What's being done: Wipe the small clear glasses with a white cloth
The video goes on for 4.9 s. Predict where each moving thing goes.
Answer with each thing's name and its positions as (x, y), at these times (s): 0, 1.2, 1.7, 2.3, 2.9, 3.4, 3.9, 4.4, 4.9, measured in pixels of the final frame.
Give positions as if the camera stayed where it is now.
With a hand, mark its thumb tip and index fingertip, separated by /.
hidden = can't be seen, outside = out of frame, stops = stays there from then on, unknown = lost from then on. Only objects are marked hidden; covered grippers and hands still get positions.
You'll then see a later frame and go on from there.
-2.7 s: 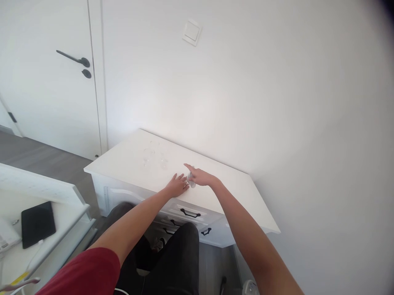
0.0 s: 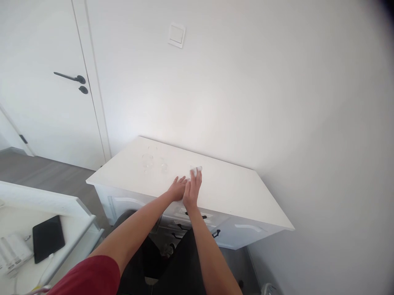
small clear stemmed glass: hidden (189, 183) (189, 180) (189, 203) (182, 207) (171, 205) (174, 222) (173, 213) (181, 225)
white cloth: (196, 172) (188, 187) (182, 185) (180, 227) (178, 245) (201, 204) (187, 227) (181, 229) (194, 215)
left hand: (187, 191)/(192, 184) (186, 195)/(190, 187) (187, 192)/(192, 182) (193, 202)/(197, 195) (190, 207)/(189, 202) (174, 192)/(170, 189) (185, 219)/(182, 210) (181, 208)/(181, 204) (189, 217)/(186, 215)
right hand: (190, 182)/(191, 171) (202, 177)/(190, 173) (183, 180)/(189, 175) (179, 213)/(177, 207) (171, 220)/(169, 220) (215, 206)/(202, 196) (194, 211)/(189, 217) (199, 209)/(192, 209) (188, 224)/(183, 213)

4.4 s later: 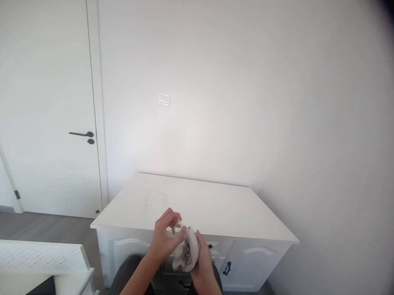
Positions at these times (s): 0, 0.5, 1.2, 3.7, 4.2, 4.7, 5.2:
small clear stemmed glass: (177, 232) (186, 245) (186, 248) hidden (212, 250) (182, 255) (175, 254)
white cloth: (187, 251) (195, 233) (203, 238) (192, 255) (204, 257) (184, 279) (178, 284)
left hand: (183, 226)/(183, 222) (191, 235)/(189, 235) (190, 236)/(185, 233) (209, 284)/outside (198, 285)/(194, 266) (198, 256)/(193, 247) (189, 253)/(184, 250)
right hand: (199, 227)/(194, 230) (191, 240)/(186, 233) (209, 232)/(204, 224) (189, 262)/(187, 251) (197, 253)/(198, 268) (176, 277)/(175, 277) (179, 283)/(177, 272)

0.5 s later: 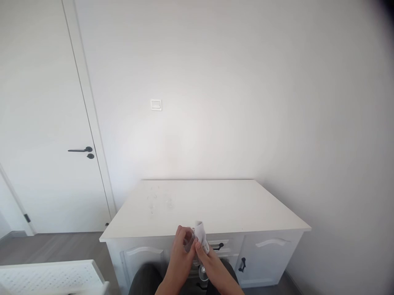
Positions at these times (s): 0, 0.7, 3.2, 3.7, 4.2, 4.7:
small clear stemmed glass: (193, 250) (195, 253) hidden (220, 252) (189, 261) (182, 261)
white cloth: (201, 236) (210, 240) (200, 260) (213, 260) (195, 286) (189, 292)
left hand: (197, 239)/(195, 239) (197, 240)/(192, 237) (220, 288)/outside (210, 290)/(204, 271) (205, 260)/(200, 251) (196, 259)/(191, 255)
right hand: (197, 245)/(192, 238) (215, 234)/(210, 226) (197, 268)/(195, 256) (205, 257)/(208, 272) (186, 285)/(185, 285) (189, 291)/(187, 279)

